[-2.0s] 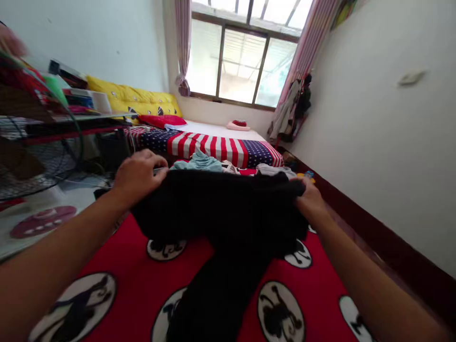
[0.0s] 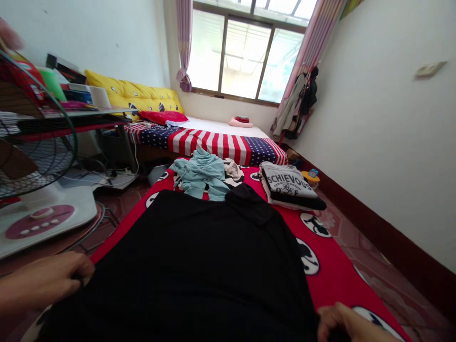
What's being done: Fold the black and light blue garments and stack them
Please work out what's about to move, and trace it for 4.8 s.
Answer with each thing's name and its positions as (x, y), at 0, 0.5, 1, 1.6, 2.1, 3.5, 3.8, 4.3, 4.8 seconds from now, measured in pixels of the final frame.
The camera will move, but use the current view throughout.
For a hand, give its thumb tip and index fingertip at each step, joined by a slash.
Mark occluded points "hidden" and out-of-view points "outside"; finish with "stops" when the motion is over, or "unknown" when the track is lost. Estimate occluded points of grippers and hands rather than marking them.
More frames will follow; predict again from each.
black long-sleeved garment: (203, 271) (215, 256) (211, 253) (212, 258) (214, 258) (215, 272) (215, 283) (210, 279) (219, 253)
right hand: outside (262, 250)/(260, 241) (249, 211)/(254, 212) (262, 227)/(262, 215) (274, 218)/(279, 216) (281, 226)/(287, 219) (290, 246)/(291, 233) outside (312, 288)/(300, 282)

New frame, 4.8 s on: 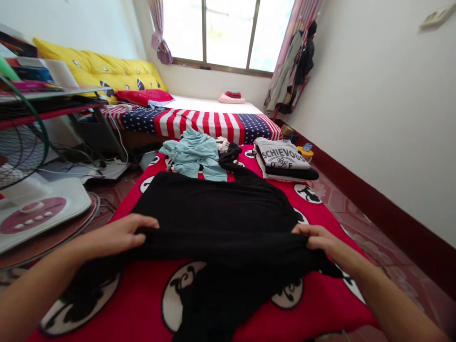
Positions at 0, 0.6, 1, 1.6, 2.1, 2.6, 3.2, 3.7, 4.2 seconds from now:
black long-sleeved garment: (217, 226) (224, 216) (223, 214) (212, 213) (217, 214) (217, 213) (218, 214) (219, 212) (208, 211)
left hand: (141, 239)/(157, 236) (170, 206)/(176, 205) (173, 205)/(178, 205) (184, 202)/(183, 203) (185, 202)/(184, 205) (182, 200)/(182, 205) (182, 200)/(182, 205) (193, 222)/(200, 208) (144, 211)/(147, 207)
right hand: (303, 246)/(292, 242) (243, 282)/(233, 250) (238, 305)/(230, 299) (265, 219)/(271, 203) (267, 213)/(273, 202) (266, 213)/(269, 206) (264, 215)/(268, 206) (263, 216)/(267, 205) (273, 208)/(273, 203)

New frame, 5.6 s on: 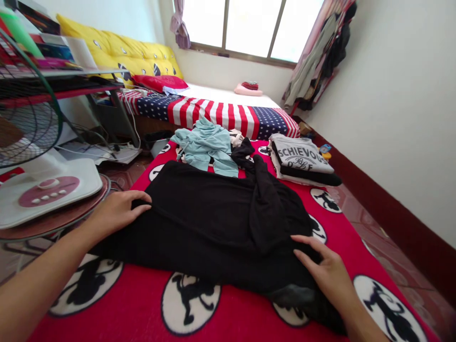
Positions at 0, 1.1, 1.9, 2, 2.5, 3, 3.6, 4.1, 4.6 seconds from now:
black long-sleeved garment: (217, 230) (226, 224) (224, 230) (220, 229) (213, 226) (217, 225) (221, 229) (219, 227) (216, 227)
right hand: (298, 249)/(295, 236) (243, 269)/(235, 243) (282, 203)/(280, 198) (277, 194)/(277, 188) (267, 174)/(271, 173) (329, 184)/(327, 180) (267, 232)/(261, 220) (275, 226)/(274, 212) (301, 241)/(297, 244)

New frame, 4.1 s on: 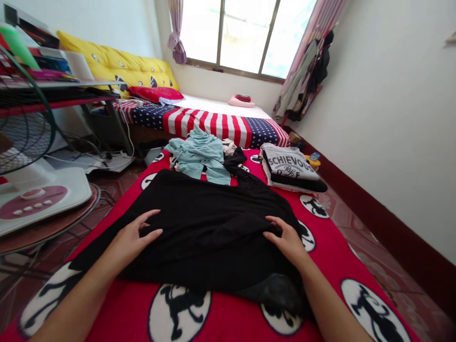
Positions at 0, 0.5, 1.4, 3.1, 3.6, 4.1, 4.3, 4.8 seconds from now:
black long-sleeved garment: (210, 236) (206, 235) (211, 234) (194, 223) (194, 227) (211, 236) (216, 236) (211, 242)
left hand: (163, 227)/(158, 211) (155, 192)/(152, 182) (225, 256)/(232, 232) (222, 211)/(224, 200) (220, 211)/(222, 201) (192, 197)/(204, 185) (179, 190)/(196, 181) (160, 180)/(166, 181)
right hand: (265, 232)/(265, 219) (290, 247)/(285, 250) (300, 272)/(295, 276) unknown

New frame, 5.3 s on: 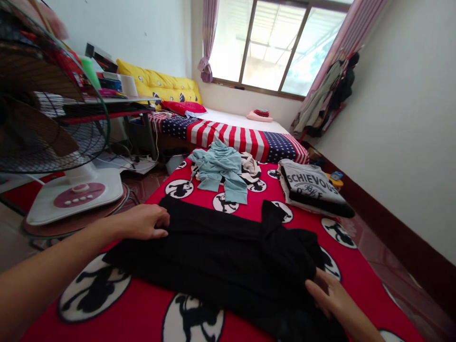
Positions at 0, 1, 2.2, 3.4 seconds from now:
black long-sleeved garment: (224, 261) (218, 259) (229, 262) (213, 263)
left hand: (165, 231)/(166, 229) (224, 225)/(225, 213) (176, 210)/(175, 202) (239, 245)/(244, 227)
right hand: (303, 275)/(296, 269) (312, 222)/(313, 219) (300, 258)/(304, 257) (305, 241)/(300, 239)

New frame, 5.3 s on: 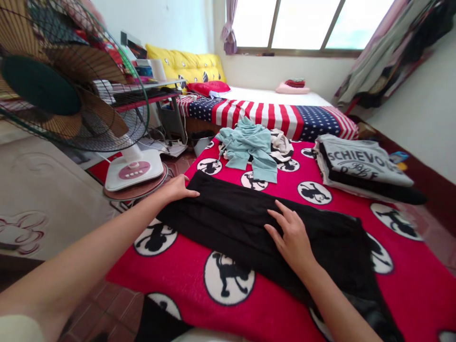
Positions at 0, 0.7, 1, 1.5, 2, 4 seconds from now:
black long-sleeved garment: (264, 233) (292, 241) (312, 250) (320, 266) (303, 252) (362, 153)
right hand: (267, 224)/(266, 211) (275, 210)/(276, 199) (357, 238)/(356, 225) (375, 262)/(392, 250) (321, 237)/(327, 218) (395, 163)/(411, 164)

